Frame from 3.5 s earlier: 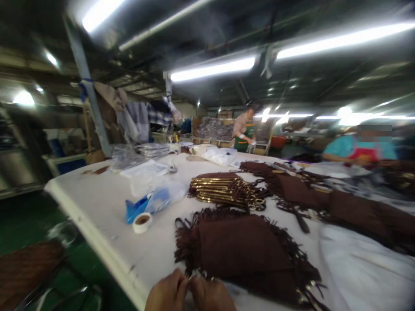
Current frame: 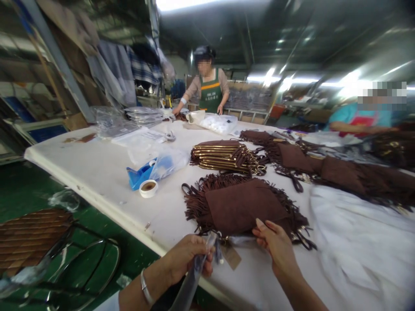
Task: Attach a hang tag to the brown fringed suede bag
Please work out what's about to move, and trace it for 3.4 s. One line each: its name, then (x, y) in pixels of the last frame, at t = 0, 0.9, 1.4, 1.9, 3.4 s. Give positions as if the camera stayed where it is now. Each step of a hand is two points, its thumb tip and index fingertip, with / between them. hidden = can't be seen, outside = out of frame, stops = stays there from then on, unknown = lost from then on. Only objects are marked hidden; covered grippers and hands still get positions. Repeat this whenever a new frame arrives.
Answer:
brown fringed suede bag: (243, 206) (296, 210) hidden hidden hidden
brown fringed suede bag: hidden (254, 204) (254, 204) (254, 204) (255, 214)
right hand: (258, 221)/(265, 222) (321, 216)/(309, 216) unknown

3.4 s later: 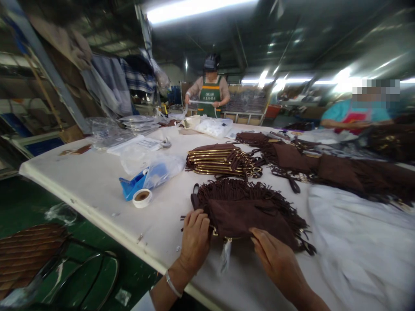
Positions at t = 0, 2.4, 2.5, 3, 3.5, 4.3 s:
brown fringed suede bag: (250, 219) (253, 227) (253, 227) (253, 227) (253, 227) (247, 227)
left hand: (207, 227)/(212, 222) (263, 266)/(266, 260) (285, 279)/(295, 273) outside outside outside
right hand: (255, 243)/(250, 231) (373, 293)/(367, 293) (368, 304)/outside outside outside outside

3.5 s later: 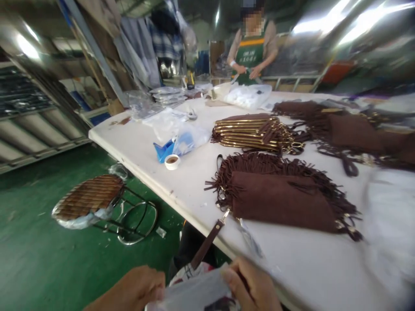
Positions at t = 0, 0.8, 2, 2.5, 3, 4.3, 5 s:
brown fringed suede bag: (284, 199) (276, 200) (272, 198) (273, 198) (275, 198) (281, 199) (284, 199)
clear plastic strap sleeve: (193, 292) (180, 274) (177, 274) (178, 282) (184, 265) (215, 237) (217, 238)
left hand: (170, 291)/(155, 307) (178, 269)/(177, 276) (178, 262)/(182, 273) (186, 265)/(193, 267) (190, 248)/(192, 258) (236, 207)/(235, 214) (229, 214)/(227, 218)
right hand: (228, 271)/(233, 288) (200, 248)/(203, 250) (196, 251)/(198, 261) (198, 250)/(199, 259) (219, 245)/(212, 240) (238, 211)/(229, 201) (239, 204)/(233, 202)

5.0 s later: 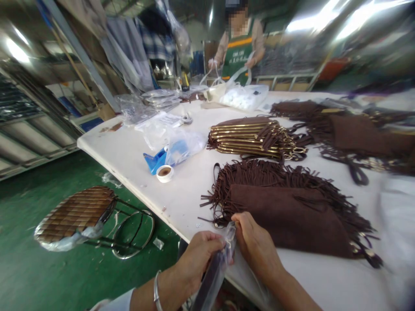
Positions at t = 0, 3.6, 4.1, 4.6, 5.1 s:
brown fringed suede bag: (289, 218) (283, 220) (278, 216) (271, 215) (273, 216)
clear plastic strap sleeve: (214, 272) (203, 275) (221, 254) (219, 248) (215, 259)
left hand: (226, 241)/(225, 244) (223, 243)/(222, 241) (222, 245)/(225, 239) (220, 246)/(224, 234) (222, 235)/(226, 234)

